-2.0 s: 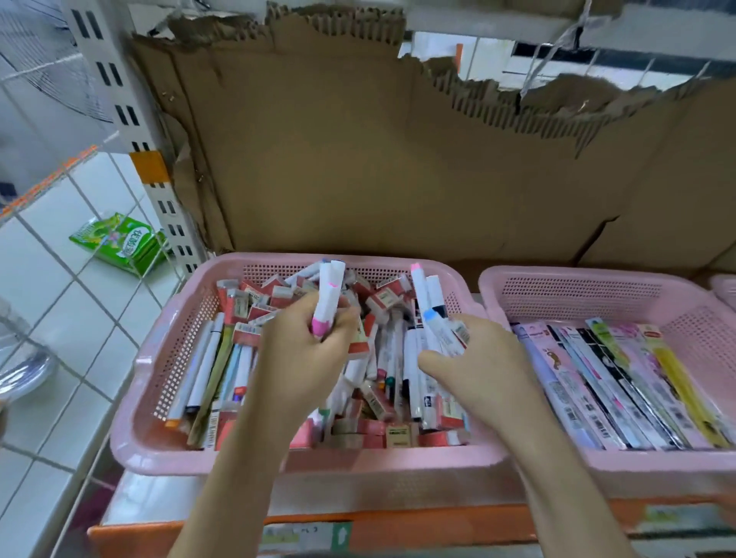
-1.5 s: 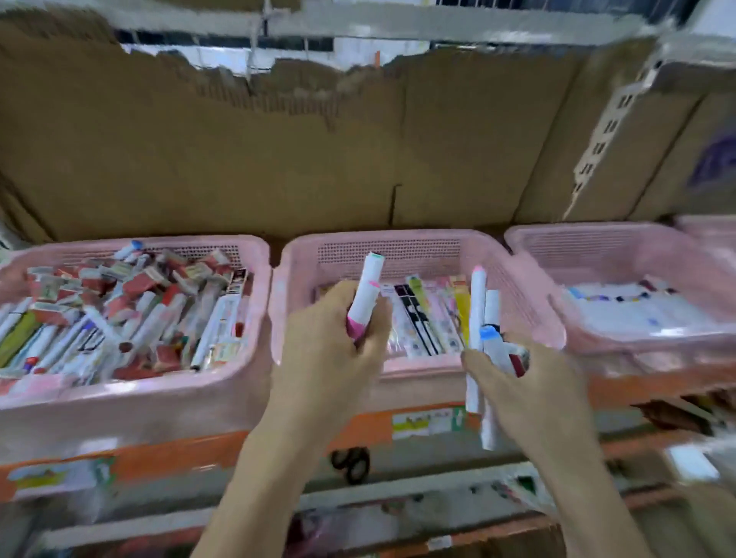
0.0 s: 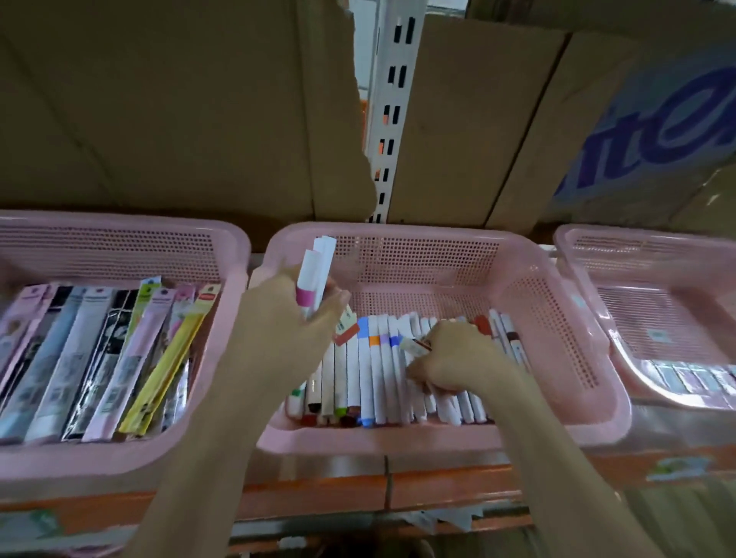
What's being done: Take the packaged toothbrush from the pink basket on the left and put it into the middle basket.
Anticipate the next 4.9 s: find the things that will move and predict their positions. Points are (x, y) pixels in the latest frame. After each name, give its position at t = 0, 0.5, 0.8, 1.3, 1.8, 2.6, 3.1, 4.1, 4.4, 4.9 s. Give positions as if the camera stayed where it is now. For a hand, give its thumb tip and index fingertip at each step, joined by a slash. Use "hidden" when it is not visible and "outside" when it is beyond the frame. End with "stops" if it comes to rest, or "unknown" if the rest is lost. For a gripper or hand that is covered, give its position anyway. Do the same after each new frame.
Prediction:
white marker with magenta band: (307, 288) (350, 309) (371, 298) (349, 307) (354, 305) (433, 313) (366, 307) (437, 308) (400, 298) (406, 295)
bunch of white markers: (423, 366) (431, 361) (485, 328) (444, 350) (436, 362) (429, 372) stops
white marker with black band: (324, 255) (365, 280) (385, 272) (360, 280) (365, 277) (456, 289) (484, 297) (504, 313) (496, 312) (484, 310)
white marker with green end: hidden hidden hidden hidden hidden hidden (376, 282) (508, 313) (444, 370) (444, 370)
handful of red and white erasers: (345, 327) (383, 343) (400, 337) (378, 345) (380, 343) (448, 352) (388, 350) (441, 354) (410, 331) (420, 326)
red and white eraser: hidden hidden hidden hidden hidden (504, 301) (522, 262) (523, 259) (457, 308) hidden
left hand: (346, 282)/(332, 295) (374, 298)/(368, 317) (388, 294)/(382, 316) (369, 298)/(356, 314) (369, 298)/(358, 311) (452, 315)/(451, 322) (388, 310)/(379, 320) (453, 328)/(440, 324) (401, 305)/(408, 312) (412, 294)/(416, 306)
right hand: (414, 363)/(428, 373) (414, 350)/(428, 363) (457, 306)/(462, 313) (403, 323)/(448, 341) (447, 346)/(457, 348) (456, 296)/(439, 278) (491, 255)/(490, 254) (503, 246)/(493, 254) (446, 304)/(444, 307) (470, 293)/(471, 294)

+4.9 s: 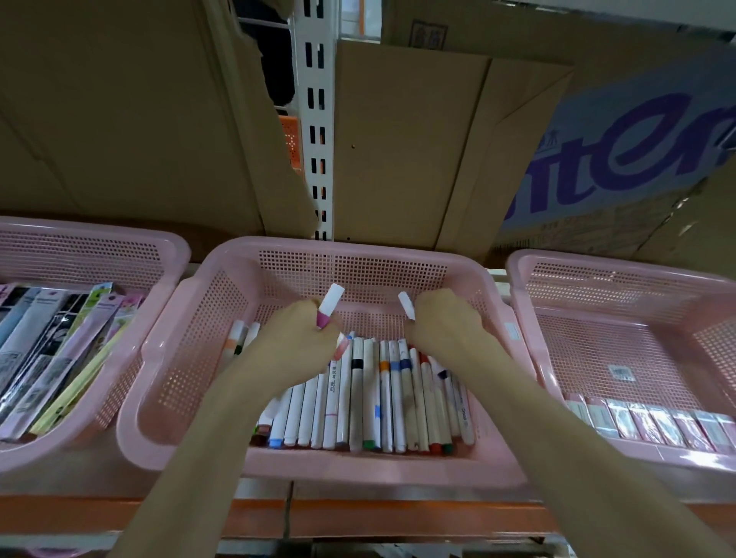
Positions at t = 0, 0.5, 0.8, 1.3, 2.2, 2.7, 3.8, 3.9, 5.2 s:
white marker with magenta band: (325, 313) (344, 325) (389, 306) (393, 393) stops
handful of red and white erasers: (340, 346) (330, 341) (323, 338) (305, 346) (542, 319) (579, 361) (577, 334) (585, 343) (640, 379)
red and white eraser: hidden hidden hidden (388, 336) outside outside (711, 387) (722, 390) (722, 390)
left hand: (334, 312)/(339, 325) (347, 327)/(342, 320) (361, 348)/(327, 325) (318, 335)/(310, 308) (570, 321)/(565, 305) (600, 369)/(600, 363) (606, 321)/(572, 294) (615, 333)/(592, 318) (637, 337)/(612, 331)
right hand: (413, 316)/(416, 316) (353, 306)/(350, 320) (424, 261)/(418, 271) (392, 326)/(400, 318) (639, 302)/(628, 266) (670, 358)/(677, 358) (574, 366)/(559, 351) (602, 361)/(577, 337) (714, 369)/(707, 378)

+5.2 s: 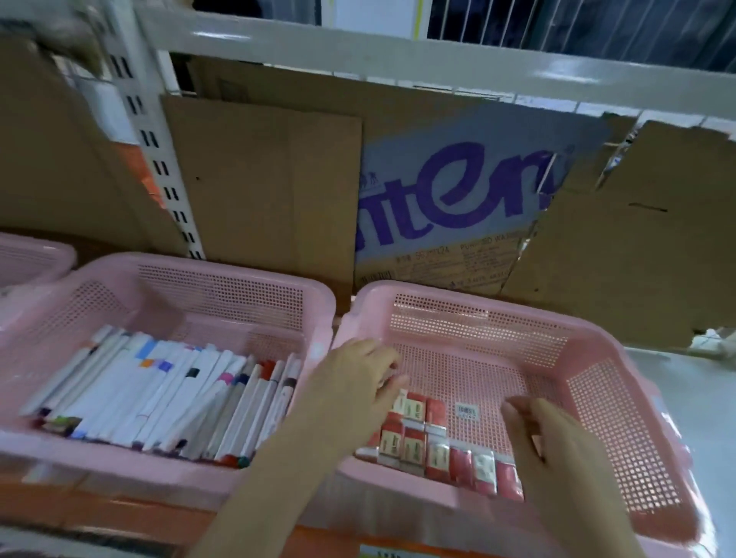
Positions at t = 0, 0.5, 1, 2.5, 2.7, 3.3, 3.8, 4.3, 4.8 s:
left hand: (411, 364)/(405, 358) outside outside outside outside outside outside outside outside
right hand: (497, 405)/(496, 415) (67, 475)/(112, 462) outside outside outside outside outside outside outside

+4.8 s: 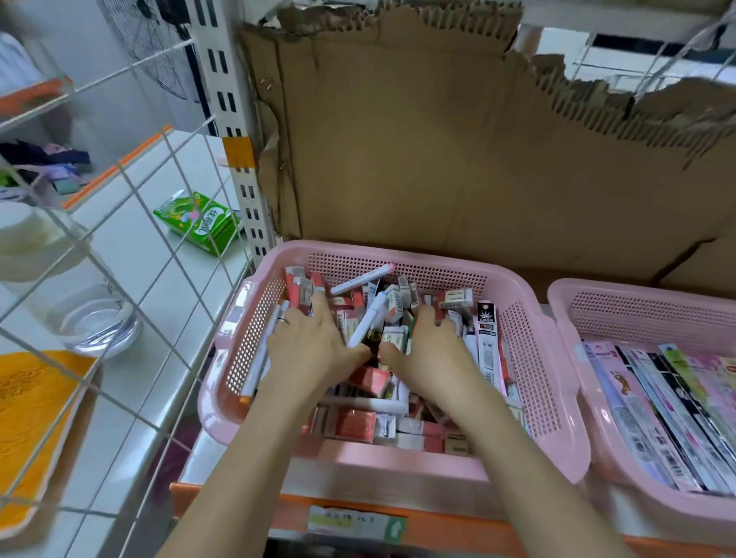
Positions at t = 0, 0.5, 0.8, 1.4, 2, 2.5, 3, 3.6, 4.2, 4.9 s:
white marker with blue tip: (367, 320) (350, 315) (350, 310) (372, 313) (405, 266) (433, 314) (432, 314) (603, 335) outside outside
white marker with green cap: hidden hidden hidden (428, 329) (493, 378) (502, 377) (514, 369) outside outside outside
white marker with red cap: hidden hidden (422, 316) (432, 343) (543, 344) (549, 378) (555, 414) outside outside outside
bunch of red-sleeved erasers: hidden hidden (354, 327) (379, 330) (413, 301) (430, 352) (422, 356) (625, 410) outside outside
bunch of barcoded erasers: hidden (400, 337) (407, 331) (421, 344) (523, 316) (502, 356) (522, 354) outside outside outside
left hand: (368, 341)/(317, 294) (335, 337)/(315, 301) (347, 333)/(320, 294) (374, 340)/(350, 308) (428, 291)/(404, 301) (447, 343)/(416, 332) (439, 341)/(412, 343) (652, 376)/(621, 394) outside outside
right hand: (382, 341)/(418, 312) (378, 345)/(423, 308) (394, 340)/(418, 321) (403, 354)/(422, 317) (506, 316)/(531, 335) (483, 369)/(493, 330) (501, 349)/(515, 377) outside outside outside

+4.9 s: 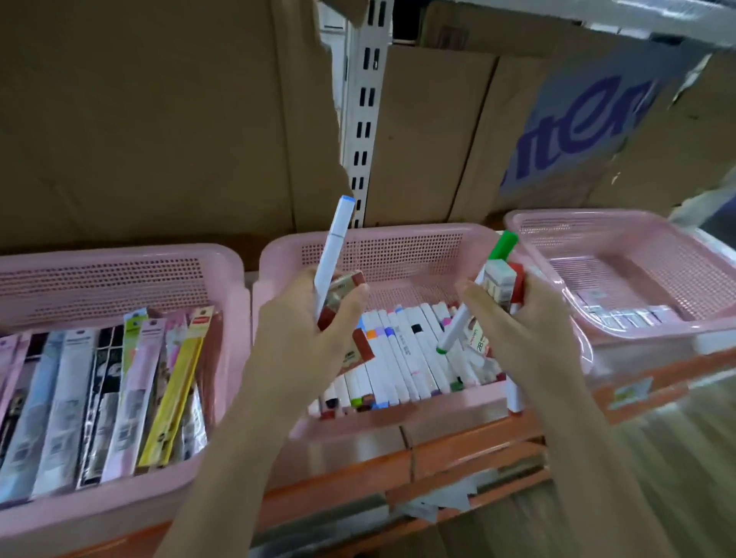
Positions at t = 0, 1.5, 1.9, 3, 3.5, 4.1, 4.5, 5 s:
white marker with blue tip: (332, 255) (428, 264) (424, 267) (489, 269) (484, 271) (484, 267) (410, 256) (427, 266)
white marker with green cap: (475, 293) (461, 337) stops
white marker with red cap: (514, 339) (517, 321) (513, 338) (511, 278) (504, 280) (496, 282) (428, 255) (479, 268)
bunch of red-sleeved erasers: (350, 322) (430, 317) (427, 320) (481, 337) (473, 337) (465, 341) (401, 325) (414, 331)
bunch of barcoded erasers: (495, 299) (473, 289) (468, 315) (513, 229) (507, 235) (500, 241) stops
left hand: (361, 281)/(348, 287) (430, 282)/(412, 305) (426, 286)/(411, 306) (493, 305)/(496, 306) (489, 310)/(487, 309) (490, 313)/(483, 311) (428, 298)/(415, 296) (437, 300)/(430, 304)
right hand: (463, 279)/(480, 306) (456, 298)/(471, 307) (464, 332)/(470, 332) (500, 219)/(516, 200) unknown

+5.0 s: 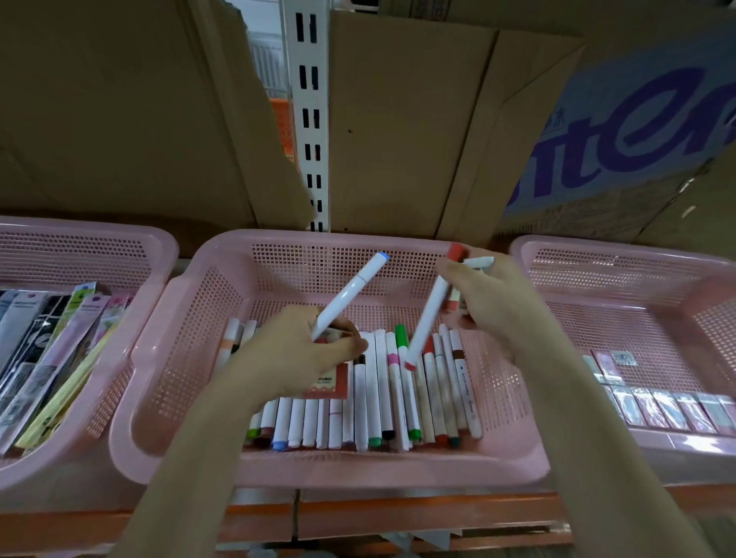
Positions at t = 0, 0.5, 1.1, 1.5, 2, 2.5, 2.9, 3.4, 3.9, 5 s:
white marker with blue tip: (350, 295) (362, 308) (444, 334) (445, 382) (435, 392) (444, 383) stops
white marker with red cap: (434, 306) (422, 388) stops
bunch of red-sleeved erasers: (329, 368) (348, 374) (334, 347) (312, 359) (287, 363) (330, 359) (627, 338) (655, 353) (611, 346) (617, 349)
bunch of barcoded erasers: (469, 278) (446, 310) (464, 274) (431, 324) (435, 329) (445, 300) (700, 315) (726, 349) (667, 354) (642, 352)
left hand: (366, 337)/(360, 338) (367, 341)/(354, 342) (358, 323)/(350, 314) (340, 330)/(330, 328) (321, 337)/(311, 336) (365, 327)/(354, 328) (676, 304)/(643, 311) (683, 348)/(652, 329) (634, 322)/(584, 320) (645, 321)/(601, 319)
right hand: (435, 261)/(432, 283) (412, 303)/(417, 334) (437, 278)/(448, 301) (417, 334)/(429, 349) (429, 336)/(437, 337) (422, 290)/(428, 319) (675, 280)/(679, 318) (709, 327)/(692, 327) (660, 339)/(666, 350) (651, 349)/(629, 347)

